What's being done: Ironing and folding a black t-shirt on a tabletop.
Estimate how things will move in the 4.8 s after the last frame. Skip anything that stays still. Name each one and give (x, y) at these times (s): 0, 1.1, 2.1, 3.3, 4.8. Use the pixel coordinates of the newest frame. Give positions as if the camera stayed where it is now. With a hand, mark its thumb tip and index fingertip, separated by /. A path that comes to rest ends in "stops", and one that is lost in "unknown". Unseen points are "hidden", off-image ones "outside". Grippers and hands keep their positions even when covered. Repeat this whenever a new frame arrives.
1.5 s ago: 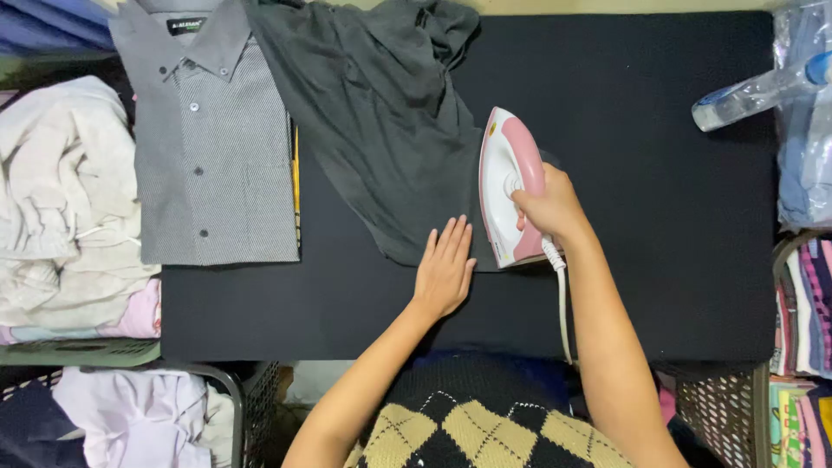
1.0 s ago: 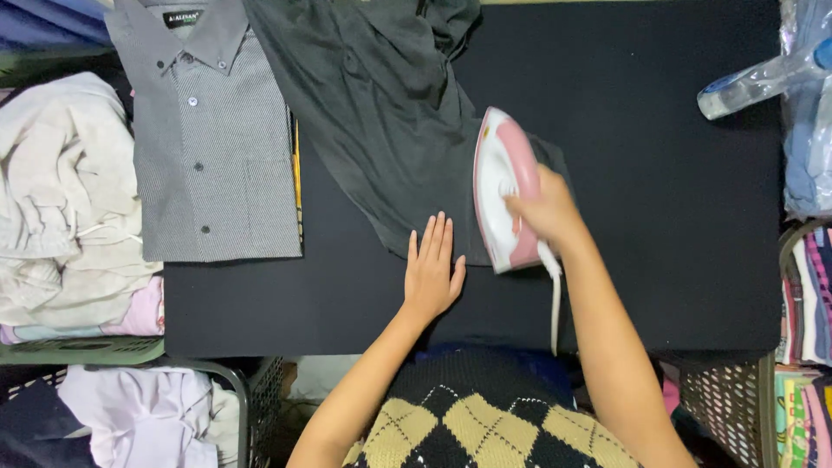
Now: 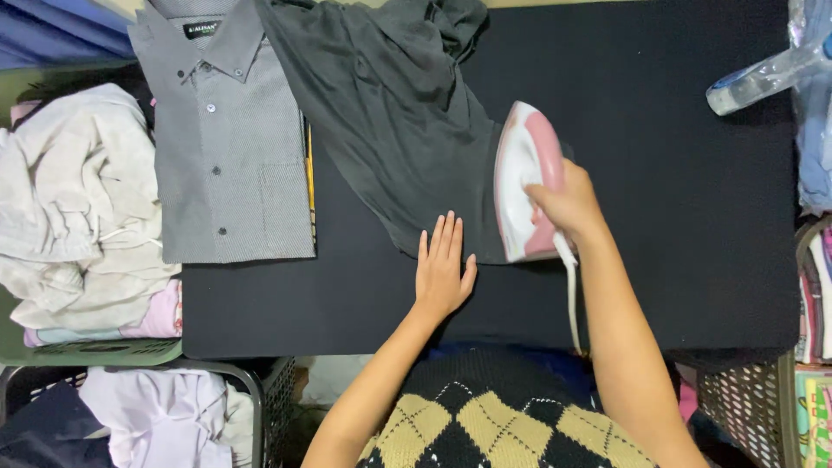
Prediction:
pink and white iron: (530, 185) (640, 256) (711, 255) (711, 255) (509, 194)
black t-shirt: (406, 114) (406, 114) (372, 133) (449, 96) (434, 108)
left hand: (472, 257)/(457, 221) (442, 246)/(381, 236) (275, 180)/(295, 162) (503, 204)/(484, 163) (463, 248)/(445, 245)
right hand: (525, 189)/(528, 175) (652, 275)/(656, 259) (512, 279)/(480, 246) (565, 149)/(595, 124) (466, 196)/(502, 185)

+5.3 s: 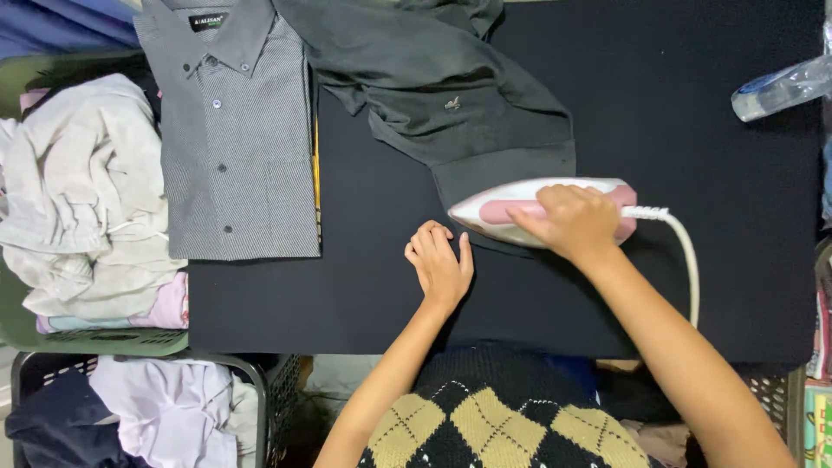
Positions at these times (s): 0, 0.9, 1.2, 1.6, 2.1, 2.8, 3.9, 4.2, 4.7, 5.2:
pink and white iron: (546, 213) (522, 203) (525, 201) (565, 213) (555, 192) (522, 203) (744, 258) stops
black t-shirt: (442, 91) (442, 91) (442, 91) (442, 91) (442, 91) (442, 91) (445, 100) (448, 89) (521, 119) (534, 120)
left hand: (465, 237)/(449, 234) (467, 235)/(454, 232) (466, 235)/(454, 233) (466, 235)/(455, 232) (465, 235)/(454, 234) (465, 232)/(448, 220) (371, 92)/(374, 60) (349, 59)/(349, 56) (463, 211)/(465, 188) (395, 156)/(364, 144)
right hand: (513, 201)/(551, 205) (480, 193)/(521, 189) (486, 195)/(528, 192) (527, 214)/(567, 207) (516, 177)/(557, 180) (483, 187)/(524, 186) (557, 152)/(581, 129) (579, 116)/(583, 107) (704, 132)/(733, 117) (547, 195)/(554, 190)

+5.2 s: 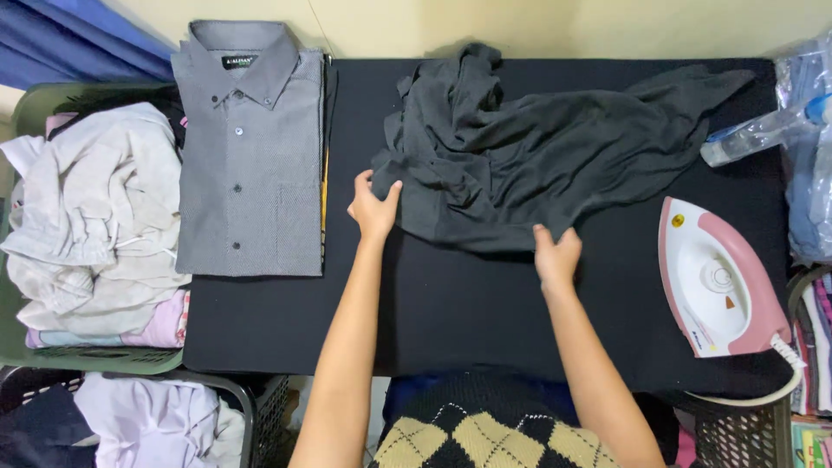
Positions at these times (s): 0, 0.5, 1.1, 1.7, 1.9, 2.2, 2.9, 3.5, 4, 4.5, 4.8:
pink and white iron: (719, 281) (719, 281) (719, 281) (719, 281) (719, 281) (719, 281) (719, 281) (719, 281) (710, 273) (545, 275) (519, 237)
black t-shirt: (526, 156) (534, 174) (548, 136) (545, 143) (546, 148) (545, 150) (546, 147) (541, 136) stops
left hand: (399, 183)/(370, 172) (426, 200)/(417, 205) (458, 213)/(475, 197) (479, 244)/(473, 234) (447, 237)/(457, 227) (437, 249)/(448, 227) (477, 187)/(457, 169) (492, 241)/(481, 199) (472, 279)/(446, 234) (472, 275)/(439, 233) (468, 271)/(436, 230)
right hand: (538, 224)/(545, 221) (580, 244)/(585, 243) (542, 202)/(554, 209) (524, 270)/(512, 247) (544, 290)/(532, 262) (535, 266)/(533, 264) (483, 285)/(505, 243) (522, 259)/(550, 223) (678, 281)/(717, 282) (541, 277)/(559, 257) (509, 239)/(530, 222)

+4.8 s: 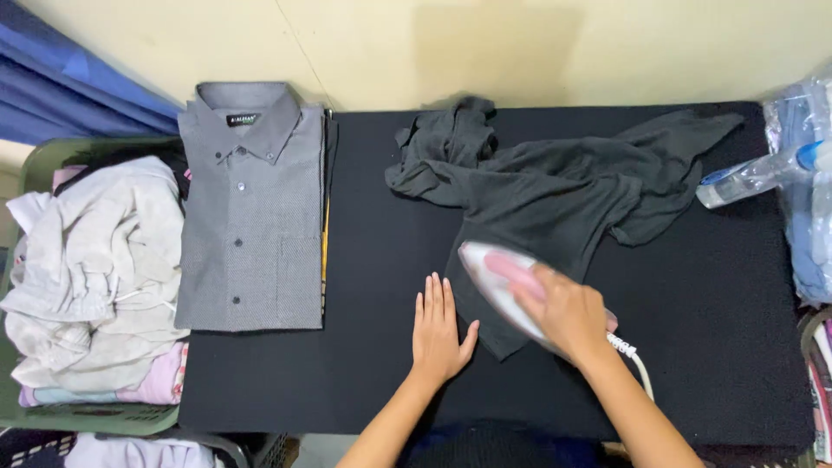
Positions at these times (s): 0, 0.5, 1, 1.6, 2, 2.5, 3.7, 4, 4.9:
pink and white iron: (526, 294) (519, 283) (507, 280) (501, 288) (504, 293) (537, 341) (466, 275) (495, 330) (526, 332)
left hand: (476, 323)/(442, 281) (474, 324)/(441, 285) (474, 322)/(440, 282) (465, 316)/(437, 282) (464, 315)/(438, 281) (464, 314)/(437, 281) (466, 317)/(433, 283) (458, 314)/(430, 282) (456, 317)/(440, 282)
right hand: (516, 292)/(537, 273) (493, 278)/(517, 261) (489, 270)/(515, 261) (475, 281)/(501, 272) (479, 287)/(506, 281) (522, 336)/(546, 323) (451, 249)/(483, 246) (494, 319)/(522, 307) (530, 300)/(560, 295)

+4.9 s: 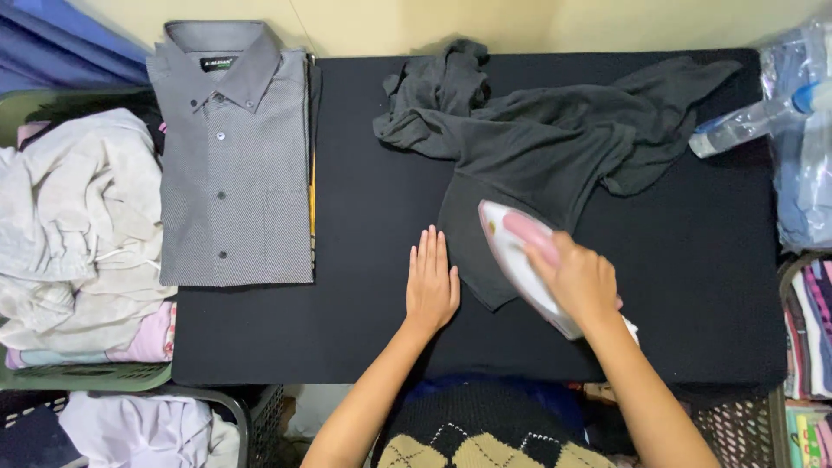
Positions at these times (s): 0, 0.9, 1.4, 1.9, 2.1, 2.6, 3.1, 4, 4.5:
pink and white iron: (539, 265) (759, 322) (754, 327) (754, 327) (754, 327) (754, 327) (754, 327) (754, 327) (757, 293)
black t-shirt: (533, 146) (540, 151) (569, 155) (647, 157) (551, 156) (558, 147) (564, 150) (563, 142) (563, 142)
left hand: (454, 268)/(437, 233) (485, 286)/(503, 270) (504, 291)/(510, 277) (558, 306)/(560, 304) (484, 295)/(482, 308) (482, 291)/(480, 305) (462, 183)/(454, 193) (522, 314)/(532, 254) (552, 291)/(555, 242)
right hand: (529, 248)/(559, 244) (692, 260)/(702, 256) (690, 118)/(686, 110) unknown

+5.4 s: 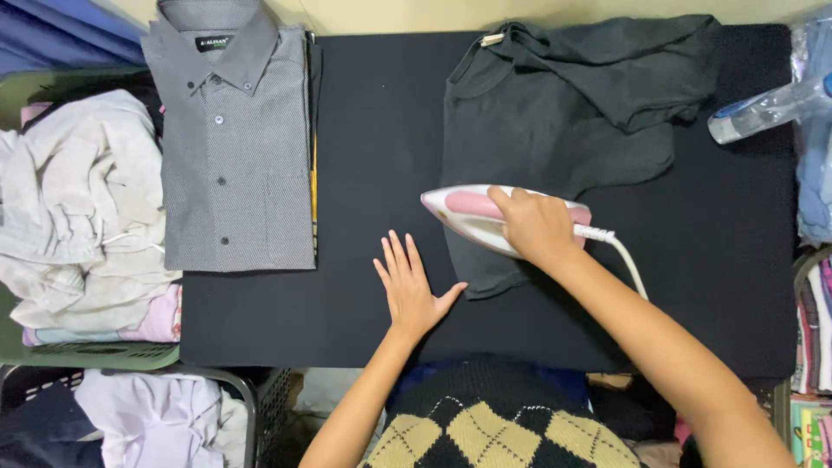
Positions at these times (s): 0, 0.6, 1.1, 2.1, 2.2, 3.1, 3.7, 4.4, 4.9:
pink and white iron: (507, 220) (480, 239) (482, 227) (487, 225) (498, 235) (498, 237) (561, 221) (764, 267) (764, 267)
black t-shirt: (556, 124) (556, 124) (556, 124) (556, 124) (556, 124) (556, 124) (556, 124) (560, 122) (500, 158)
left hand: (464, 283)/(405, 235) (390, 240)/(365, 214) (383, 236)/(363, 212) (385, 234)/(366, 210) (385, 234)/(366, 210) (386, 234)/(367, 211) (384, 235)/(365, 213) (460, 188)/(452, 196) (359, 176)/(363, 189)
right hand: (505, 222)/(492, 203) (489, 243)/(492, 231) (495, 235)/(497, 227) (499, 215)/(499, 204) (499, 241)/(499, 230) (497, 237)/(497, 230) (555, 218)/(559, 203) (669, 221)/(685, 200) (493, 247)/(487, 234)

